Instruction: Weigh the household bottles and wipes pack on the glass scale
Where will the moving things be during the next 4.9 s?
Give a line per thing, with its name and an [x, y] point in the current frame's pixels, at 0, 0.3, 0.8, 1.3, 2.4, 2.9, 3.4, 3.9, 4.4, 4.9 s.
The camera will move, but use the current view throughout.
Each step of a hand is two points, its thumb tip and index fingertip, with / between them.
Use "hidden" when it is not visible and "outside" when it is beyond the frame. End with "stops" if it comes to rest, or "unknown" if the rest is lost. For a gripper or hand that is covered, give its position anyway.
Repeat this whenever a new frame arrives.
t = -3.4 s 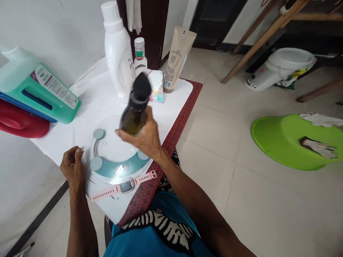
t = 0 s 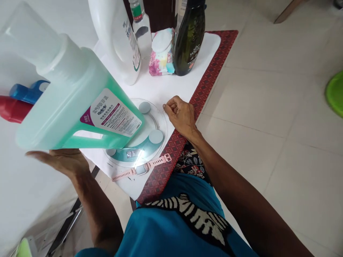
translucent jug of green liquid: [88, 107] [90, 106] [90, 106] [87, 110] [85, 39] [89, 46] stops
blue bottle: [31, 93] [31, 93] [31, 93] [31, 93] [31, 93] [31, 93] [51, 93] [53, 97] [104, 122] [108, 121]
left hand: [46, 141]/[70, 129] [84, 143]/[90, 154] [83, 143]/[89, 155] [80, 127]/[83, 148] [78, 32]/[88, 53] [47, 92]/[38, 102] [59, 92]/[41, 97] [54, 97]/[41, 94] [108, 122]/[97, 124] [61, 162]/[80, 153]

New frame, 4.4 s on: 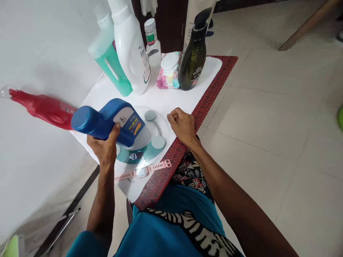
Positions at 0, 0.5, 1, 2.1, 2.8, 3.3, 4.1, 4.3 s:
blue bottle: [114, 123] [117, 123] [117, 123] [156, 70] [157, 74] stops
left hand: [118, 123]/[108, 124] [71, 155]/[87, 150] [91, 145]/[91, 140] [157, 76]/[150, 66] [141, 94]/[130, 80] [61, 120]/[36, 124] [49, 108]/[56, 118] unknown

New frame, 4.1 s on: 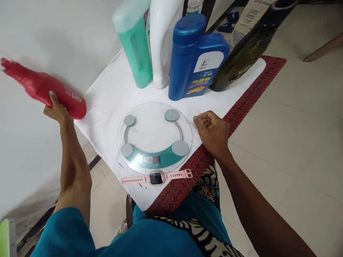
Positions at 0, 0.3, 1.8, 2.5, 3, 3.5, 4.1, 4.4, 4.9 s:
red bottle with clear cap: [48, 91] hidden [123, 104] [123, 104] [128, 103] [82, 49] [108, 22] [112, 26] [112, 26]

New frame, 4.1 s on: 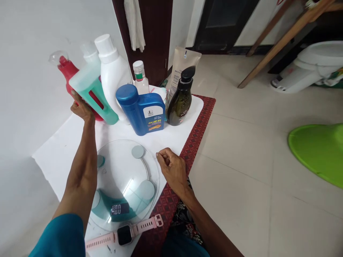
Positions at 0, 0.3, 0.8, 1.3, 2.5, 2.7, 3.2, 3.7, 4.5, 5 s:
blue bottle: [144, 112] [144, 112] [144, 112] [144, 116] [100, 154] [93, 161] [93, 161] [65, 154] [22, 144] [34, 137]
red bottle with clear cap: [74, 80] [76, 89] stops
left hand: [70, 94]/[80, 103] [60, 92]/[76, 99] [149, 110]/[122, 76] [150, 111]/[133, 102] unknown

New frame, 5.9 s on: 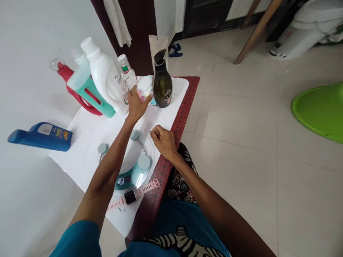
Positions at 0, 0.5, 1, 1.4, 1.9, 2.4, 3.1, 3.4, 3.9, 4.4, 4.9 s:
colorful wet wipes pack: [146, 88] [145, 88] [141, 102] [136, 105] [117, 147] [119, 153] [119, 153] [122, 150] [82, 150] [69, 143] [69, 144]
left hand: [152, 95]/[139, 86] [152, 94]/[141, 84] [147, 115]/[132, 95] [141, 110]/[127, 97] [115, 159]/[102, 138] [72, 167]/[79, 159] [82, 166]/[85, 164] [123, 164]/[102, 144] [85, 154]/[73, 154] [78, 142]/[62, 145] [137, 111]/[117, 96]

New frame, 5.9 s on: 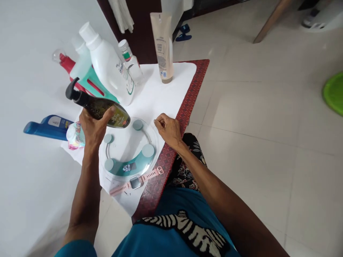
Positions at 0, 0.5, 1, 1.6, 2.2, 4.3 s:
dark olive pump bottle: [137, 100] [106, 134] [107, 134] [107, 134] [109, 134] [73, 112]

